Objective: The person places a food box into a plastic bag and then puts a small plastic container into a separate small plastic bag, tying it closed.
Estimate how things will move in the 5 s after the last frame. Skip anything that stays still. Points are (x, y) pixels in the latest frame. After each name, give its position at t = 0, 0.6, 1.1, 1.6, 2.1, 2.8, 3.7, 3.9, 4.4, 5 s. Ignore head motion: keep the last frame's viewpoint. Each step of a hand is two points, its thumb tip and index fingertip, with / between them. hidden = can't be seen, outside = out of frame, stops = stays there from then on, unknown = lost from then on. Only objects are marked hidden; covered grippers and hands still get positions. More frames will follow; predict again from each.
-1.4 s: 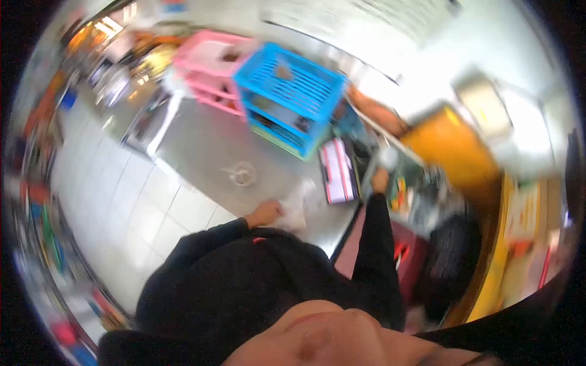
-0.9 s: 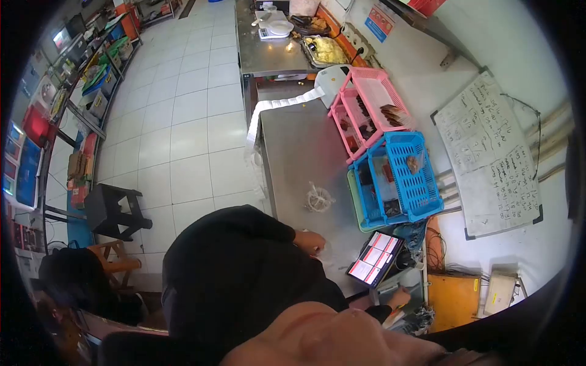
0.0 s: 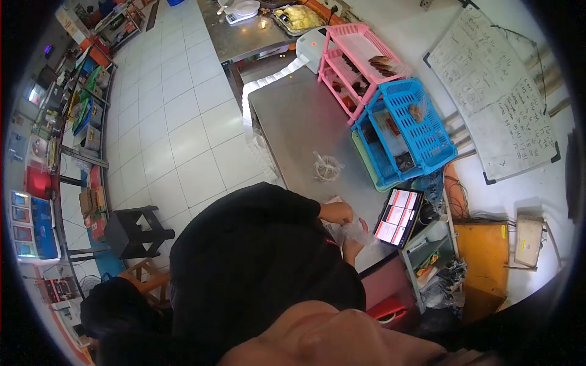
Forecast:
clear plastic bag with food box: (346, 231) (335, 220) (336, 226) (336, 228) (340, 223) (339, 221) (342, 230) (346, 225) (337, 214) (337, 214)
small clear bag with round plastic container: (327, 167) (327, 167) (327, 167) (327, 167) (327, 167) (327, 167) (327, 167) (327, 167) (327, 169) (327, 186)
left hand: (342, 227)/(344, 224) (344, 217)/(348, 219) (347, 215)/(342, 213) (344, 221)/(345, 218) (351, 219)/(355, 213) (349, 202)/(361, 192) (354, 220)/(370, 206) (322, 162)/(325, 144) (324, 152)/(324, 155) (336, 181)/(338, 176)
right hand: (347, 227)/(363, 220) (346, 222)/(351, 219) (351, 223)/(346, 225) (350, 221)/(350, 221) (370, 229)/(374, 227) (353, 216)/(355, 213) (355, 228)/(359, 227) (365, 224)/(363, 223) (351, 177)/(355, 173) (340, 177)/(342, 180)

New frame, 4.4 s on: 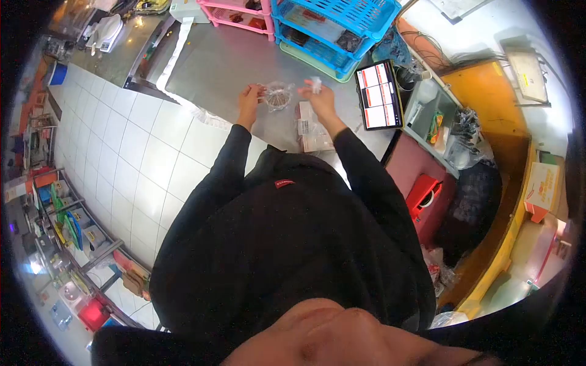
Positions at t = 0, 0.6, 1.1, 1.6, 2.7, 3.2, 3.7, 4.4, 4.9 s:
small clear bag with round plastic container: (277, 96) (287, 112) (293, 126) (289, 127) (290, 118) (291, 120) (289, 119) (282, 118) (281, 119)
left hand: (259, 85)/(262, 87) (289, 104)/(288, 97) (286, 108)/(295, 110) (300, 121)/(290, 125) (277, 107)/(290, 102) (280, 114)/(289, 109) (283, 109)/(281, 107) (286, 101)/(284, 103) (288, 107)/(285, 109)
right hand: (302, 89)/(305, 82) (290, 97)/(296, 98) (314, 111)/(314, 105) (388, 99)/(387, 95) (364, 103)/(368, 95) (312, 97)/(316, 88) (300, 104)/(305, 97) (294, 101)/(301, 93) (297, 103)/(298, 91)

